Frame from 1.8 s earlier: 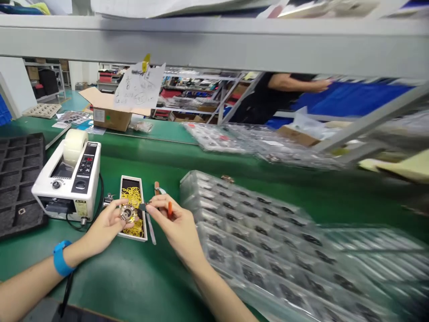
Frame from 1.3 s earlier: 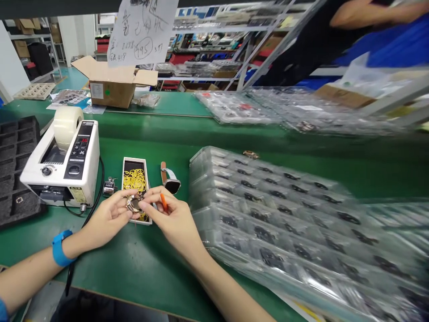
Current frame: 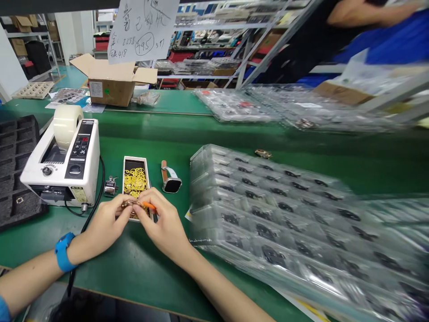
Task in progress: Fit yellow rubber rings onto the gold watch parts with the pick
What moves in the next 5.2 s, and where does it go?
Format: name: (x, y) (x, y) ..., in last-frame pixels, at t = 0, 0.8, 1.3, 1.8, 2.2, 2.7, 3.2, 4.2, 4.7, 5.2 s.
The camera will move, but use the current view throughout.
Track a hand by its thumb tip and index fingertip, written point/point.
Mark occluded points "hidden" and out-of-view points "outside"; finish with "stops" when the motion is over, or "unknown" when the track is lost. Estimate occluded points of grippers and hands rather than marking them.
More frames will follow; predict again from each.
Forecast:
orange pick: (150, 207) (157, 227) (160, 228) (159, 227) (157, 230) (160, 224) (162, 218) (176, 214) (164, 213) (161, 214)
gold watch case: (132, 205) (130, 211) (130, 213) (129, 211) (130, 216) (130, 212) (129, 203) (140, 211) stops
left hand: (133, 209)/(139, 205) (141, 215)/(137, 204) (138, 215)/(139, 208) (140, 215)/(135, 210) (136, 211)/(129, 210) (138, 215)/(130, 215) (127, 205)/(135, 206) (64, 192)/(68, 201) (137, 203)/(128, 216) (134, 201)/(129, 214)
right hand: (138, 204)/(138, 212) (140, 212)/(131, 208) (141, 215)/(134, 213) (139, 212)/(137, 211) (140, 213)/(133, 216) (138, 212)/(144, 228) (138, 202)/(142, 220) (150, 210)/(146, 213) (150, 205)/(147, 212) (147, 205)/(146, 214)

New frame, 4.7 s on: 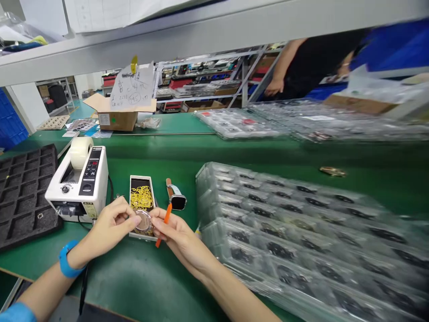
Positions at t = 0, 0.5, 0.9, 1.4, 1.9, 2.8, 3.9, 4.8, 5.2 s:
orange pick: (164, 224) (162, 225) (163, 225) (166, 225) (167, 225) (157, 242) (189, 204) (176, 246) (182, 257)
gold watch case: (143, 221) (141, 221) (142, 221) (142, 221) (143, 222) (133, 247) (153, 166) stops
left hand: (141, 215)/(134, 227) (139, 214)/(135, 226) (137, 215)/(133, 227) (137, 217)/(136, 225) (135, 216)/(134, 222) (141, 271)/(145, 227) unknown
right hand: (150, 216)/(151, 225) (148, 217)/(150, 227) (149, 218)/(150, 228) (151, 220)/(149, 230) (151, 220)/(150, 230) (146, 231)/(144, 241) (182, 186)/(174, 207) (162, 239)/(149, 235) (163, 241)/(152, 235)

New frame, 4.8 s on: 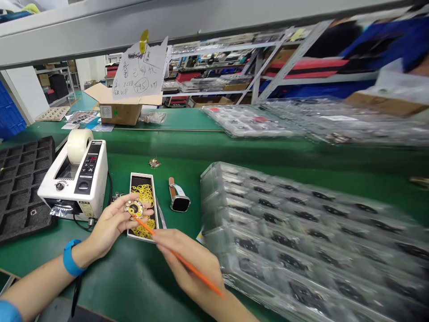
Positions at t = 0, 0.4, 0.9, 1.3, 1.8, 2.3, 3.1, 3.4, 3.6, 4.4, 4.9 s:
orange pick: (177, 255) (184, 268) (169, 258) (203, 252) (187, 265) (163, 239) (168, 238) (318, 223) (351, 200) (220, 222) (173, 219)
gold watch case: (133, 208) (135, 210) (139, 216) (136, 218) (136, 227) (144, 229) (126, 207) (126, 206) (126, 205) (134, 212) (142, 218)
black watch dial: hidden hidden hidden hidden hidden hidden hidden hidden hidden (179, 209) (144, 218)
left hand: (133, 213)/(139, 196) (135, 213)/(141, 198) (141, 219)/(146, 203) (147, 228)/(146, 208) (149, 229)/(148, 222) (145, 243)/(158, 220) (134, 212)/(130, 197) (137, 212)/(128, 196) (135, 213)/(130, 197) (140, 221)/(140, 201) (147, 228)/(151, 206)
right hand: (162, 245)/(148, 241) (163, 248)/(151, 242) (159, 244)/(145, 236) (179, 234)/(166, 228) (171, 240)/(155, 232) (155, 228)/(150, 228) (159, 238)/(154, 238) (300, 215)/(278, 212) (357, 203)/(341, 207) (194, 209)/(187, 215) (150, 219)/(150, 225)

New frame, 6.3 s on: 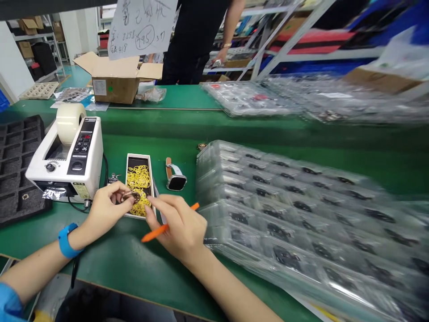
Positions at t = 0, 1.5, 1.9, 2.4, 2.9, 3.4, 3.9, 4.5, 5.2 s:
orange pick: (169, 224) (165, 220) (177, 225) (160, 223) (170, 206) (176, 221) (175, 214) (167, 209) (165, 210)
gold watch case: (130, 196) (134, 203) (135, 206) (133, 208) (131, 195) (141, 197) (136, 202) (140, 204) (139, 205)
left hand: (133, 200)/(132, 200) (138, 210)/(146, 200) (143, 204)/(135, 201) (142, 213)/(135, 210) (132, 198)/(134, 200) (70, 207)/(80, 206) (66, 192)/(66, 204) (137, 202)/(128, 215) (135, 203)/(129, 216)
right hand: (148, 205)/(142, 203) (144, 208)/(139, 206) (153, 201)/(151, 201) (143, 207)/(149, 223) (144, 194)/(151, 217) (142, 207)/(146, 213) (144, 206)/(145, 212) (151, 198)/(150, 209) (147, 201)/(146, 212)

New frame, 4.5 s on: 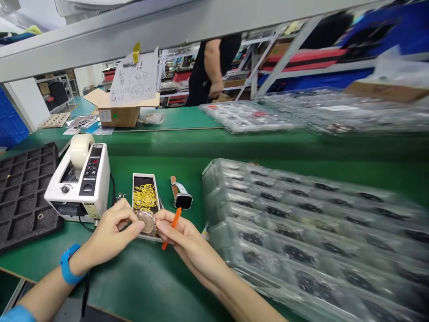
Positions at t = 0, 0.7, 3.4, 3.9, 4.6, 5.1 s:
orange pick: (172, 228) (170, 229) (208, 218) (190, 238) (187, 260) (169, 257)
gold watch case: (146, 223) (144, 223) (164, 159) stops
gold watch case: hidden hidden hidden (138, 208) (138, 211) (144, 218)
right hand: (155, 217)/(157, 229) (152, 220)/(153, 231) (202, 202)/(184, 219) (172, 229)/(162, 230) (169, 245)/(153, 236) (162, 246)/(147, 237)

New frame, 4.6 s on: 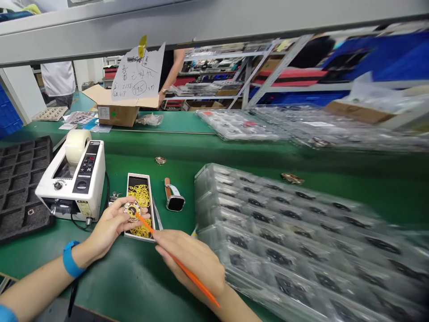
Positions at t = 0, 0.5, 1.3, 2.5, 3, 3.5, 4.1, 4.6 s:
orange pick: (178, 260) (160, 256) (204, 240) (190, 244) (207, 260) (157, 236) (167, 235) (170, 239)
gold watch case: (131, 210) (137, 217) (134, 228) (132, 223) (143, 222) (145, 224) (148, 230) (147, 226)
left hand: (135, 212)/(137, 200) (142, 218)/(143, 205) (150, 229)/(143, 222) (136, 216)/(132, 211) (143, 217)/(143, 209) (150, 227)/(147, 210) (152, 241)/(156, 219) (145, 237)/(153, 217)
right hand: (161, 245)/(146, 236) (153, 246)/(139, 237) (186, 227)/(172, 226) (180, 236)/(165, 231) (200, 257)/(170, 231) (156, 225)/(149, 222) (159, 228)/(152, 228) (153, 236)/(155, 244)

